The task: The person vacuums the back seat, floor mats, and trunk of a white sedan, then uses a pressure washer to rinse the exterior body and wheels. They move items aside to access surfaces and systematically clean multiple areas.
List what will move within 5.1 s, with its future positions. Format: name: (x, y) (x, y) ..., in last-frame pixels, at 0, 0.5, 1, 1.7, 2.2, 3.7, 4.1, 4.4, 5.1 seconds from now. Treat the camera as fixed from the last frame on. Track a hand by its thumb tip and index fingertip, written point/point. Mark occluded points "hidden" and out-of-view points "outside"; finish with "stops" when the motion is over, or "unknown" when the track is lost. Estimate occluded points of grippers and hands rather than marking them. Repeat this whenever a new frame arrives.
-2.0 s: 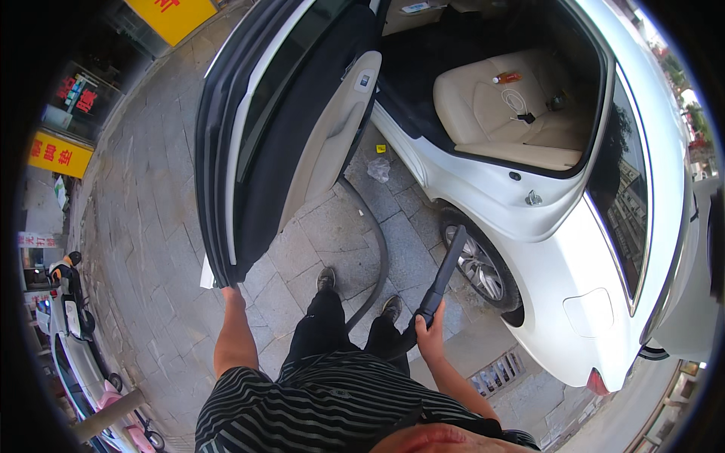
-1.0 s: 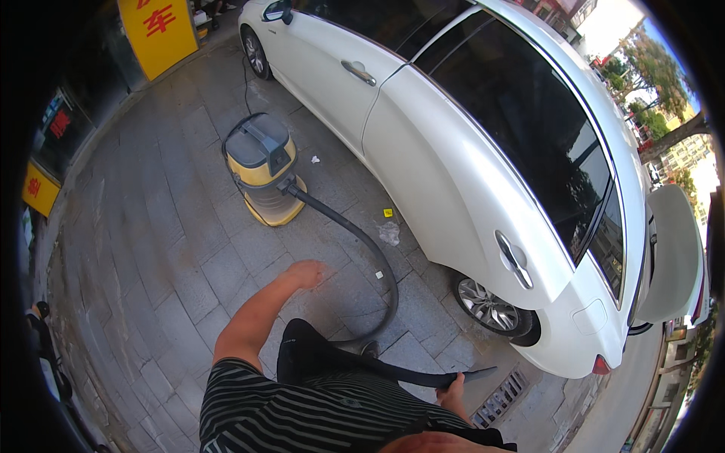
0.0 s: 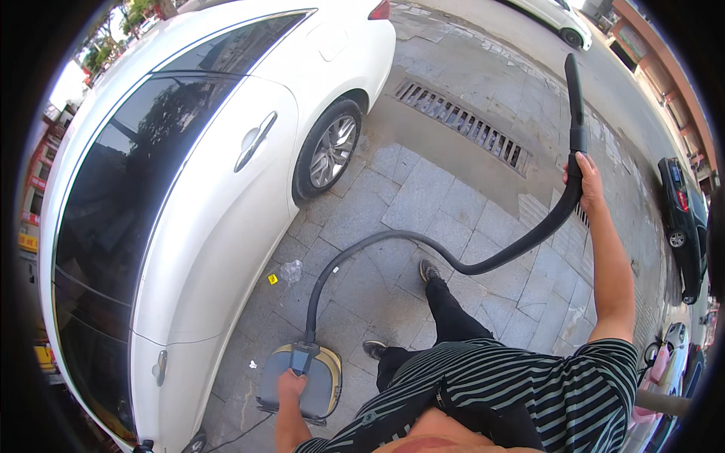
yellow and grey vacuum cleaner: (301, 382) (350, 234) (370, 151) (373, 133) (373, 133) hidden hidden hidden hidden
black vacuum hose with nozzle: (578, 153) (613, 70) outside outside outside (269, 18) (284, 22) (280, 24) (274, 21)
left hand: (302, 377)/(293, 376) (329, 234)/(317, 235) (364, 136)/(352, 139) (410, 22)/(405, 29) outside (313, 18)/(315, 19) stops
right hand: (578, 153)/(573, 159) (610, 61)/(606, 68) outside outside outside (266, 17)/(265, 22) (285, 19)/(278, 27) (283, 20)/(277, 28) (275, 19)/(269, 24)

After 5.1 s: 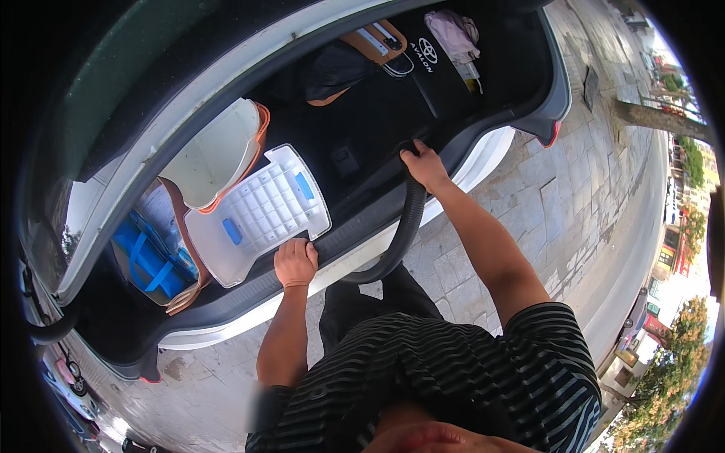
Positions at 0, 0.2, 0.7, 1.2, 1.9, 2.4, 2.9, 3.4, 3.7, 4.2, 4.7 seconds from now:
black vacuum hose with nozzle: (410, 153) (417, 134) (408, 115) (384, 141) (391, 121) (309, 83) (306, 78) (391, 112) (428, 135) (411, 68) (385, 177)
wooden folding table: (365, 51) (365, 51) (365, 51) (365, 51) (300, 42) (274, 16) (305, 19) (335, 24) (349, 26) (347, 30) (365, 45)
black bag: (328, 75) (328, 75) (328, 75) (328, 75) (277, 29) (252, 2) (271, 11) (289, 20) (304, 43) (296, 46) (325, 63)
left hand: (310, 244)/(306, 244) (309, 245)/(306, 244) (306, 245)/(302, 245) (327, 168)/(338, 166) (262, 47)/(292, 45) (252, 20)/(280, 24) (251, 12)/(274, 17) (284, 38)/(306, 48) (298, 61)/(314, 70) (297, 66)/(311, 74) (300, 116)/(290, 107)
right hand: (405, 154)/(419, 138) (410, 131)/(424, 125) (403, 116)/(420, 112) (378, 143)/(393, 134) (387, 123)/(399, 112) (302, 85)/(311, 73) (291, 93)/(295, 81) (387, 111)/(398, 104) (421, 132)/(436, 131) (404, 63)/(410, 70) (389, 168)/(398, 161)

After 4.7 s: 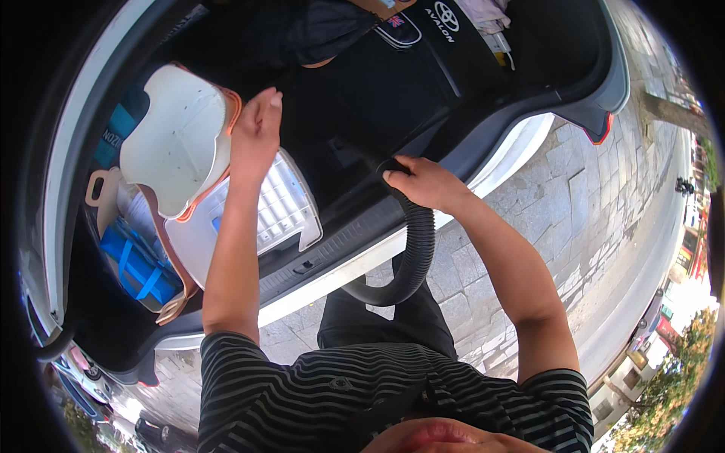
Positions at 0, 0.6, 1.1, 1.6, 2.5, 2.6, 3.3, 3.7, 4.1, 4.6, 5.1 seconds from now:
black vacuum hose with nozzle: (393, 171) (364, 156) (343, 148) (264, 201) (354, 191) (362, 161) (316, 194) (343, 194) (397, 168) (442, 131) (410, 123)
white storage bin with blue clips: (272, 215) (243, 209) (149, 243) (134, 267) (138, 255) (145, 255) (142, 270) (141, 267) (179, 246) (236, 249) (264, 207)
left hand: (277, 100)/(270, 89) (285, 257)/(289, 244) (111, 358)/(107, 339) (94, 356)/(96, 356) (118, 341)/(119, 326) (126, 344)/(128, 332) (124, 386)/(115, 364) (124, 376)/(122, 362) (159, 357)/(161, 343) (337, 245)/(327, 238) (350, 210)/(347, 206)
right hand: (397, 160)/(411, 149) (356, 166)/(369, 141) (325, 165)/(325, 137) (261, 223)/(251, 202) (364, 199)/(348, 178) (366, 177)/(353, 149) (328, 205)/(304, 185) (363, 200)/(330, 186) (409, 177)/(389, 154) (430, 129)/(427, 107) (391, 124)/(388, 105)

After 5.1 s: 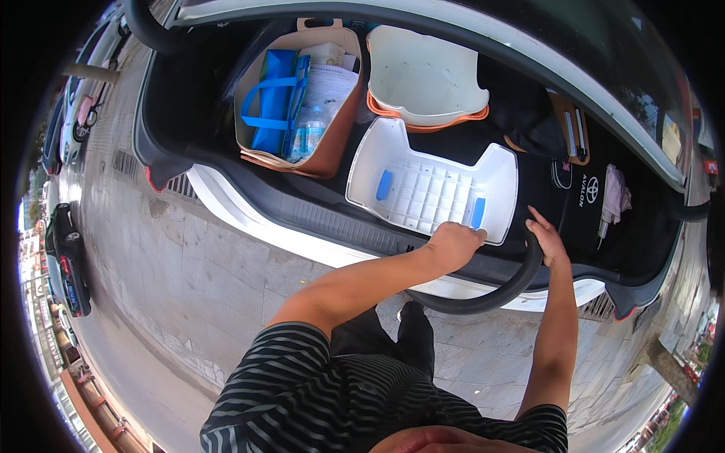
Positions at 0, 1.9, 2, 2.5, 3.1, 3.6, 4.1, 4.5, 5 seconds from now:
black vacuum hose with nozzle: (534, 230) (458, 387) (447, 389) (419, 399) (374, 355) (343, 366) (245, 334) (49, 299) (46, 211)
white trunk lid: hidden hidden hidden hidden hidden (444, 167) (430, 154) stops
white storage bin with blue clips: (433, 187) (416, 202) (416, 202) (416, 202) (416, 202) hidden hidden hidden hidden
right hand: (527, 221)/(528, 209) (442, 397)/(475, 382) (431, 397)/(464, 383) (401, 403)/(443, 396) (359, 378)/(381, 348) (345, 387)/(352, 368) (234, 348)/(244, 331) (71, 212)/(86, 205) (229, 11)/(241, 23)

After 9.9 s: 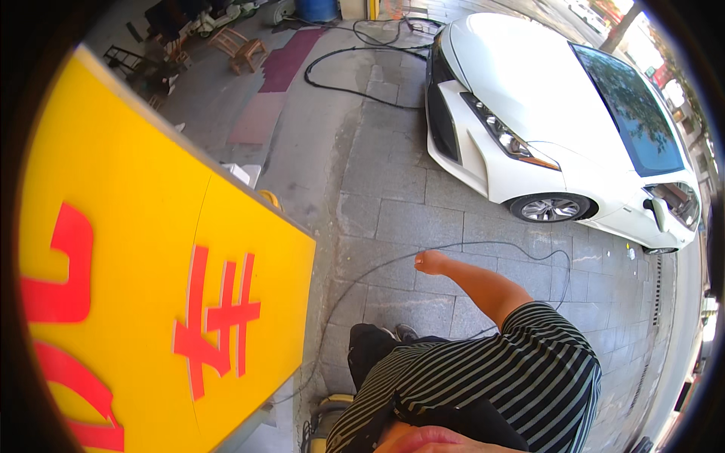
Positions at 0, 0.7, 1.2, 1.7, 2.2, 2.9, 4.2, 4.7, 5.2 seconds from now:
purple pressure washer gun: hidden (412, 23) (412, 23) (412, 23) (412, 23) (429, 1) outside outside hidden
black pressure washer hose: (362, 62) (362, 62) (362, 62) (362, 62) (362, 62) (430, 2) outside outside outside
left hand: (341, 387)/(338, 389) (301, 97)/(303, 100) (326, 67)/(324, 71) outside (408, 11)/(406, 16) (427, 1)/(423, 0) outside outside (548, 13)/(548, 14)
right hand: (417, 268)/(418, 266) (435, 171)/(437, 177) (411, 15)/(413, 18) (425, 3)/(426, 7) (457, 2)/(458, 5) (461, 13)/(461, 15) outside outside outside/(593, 1)

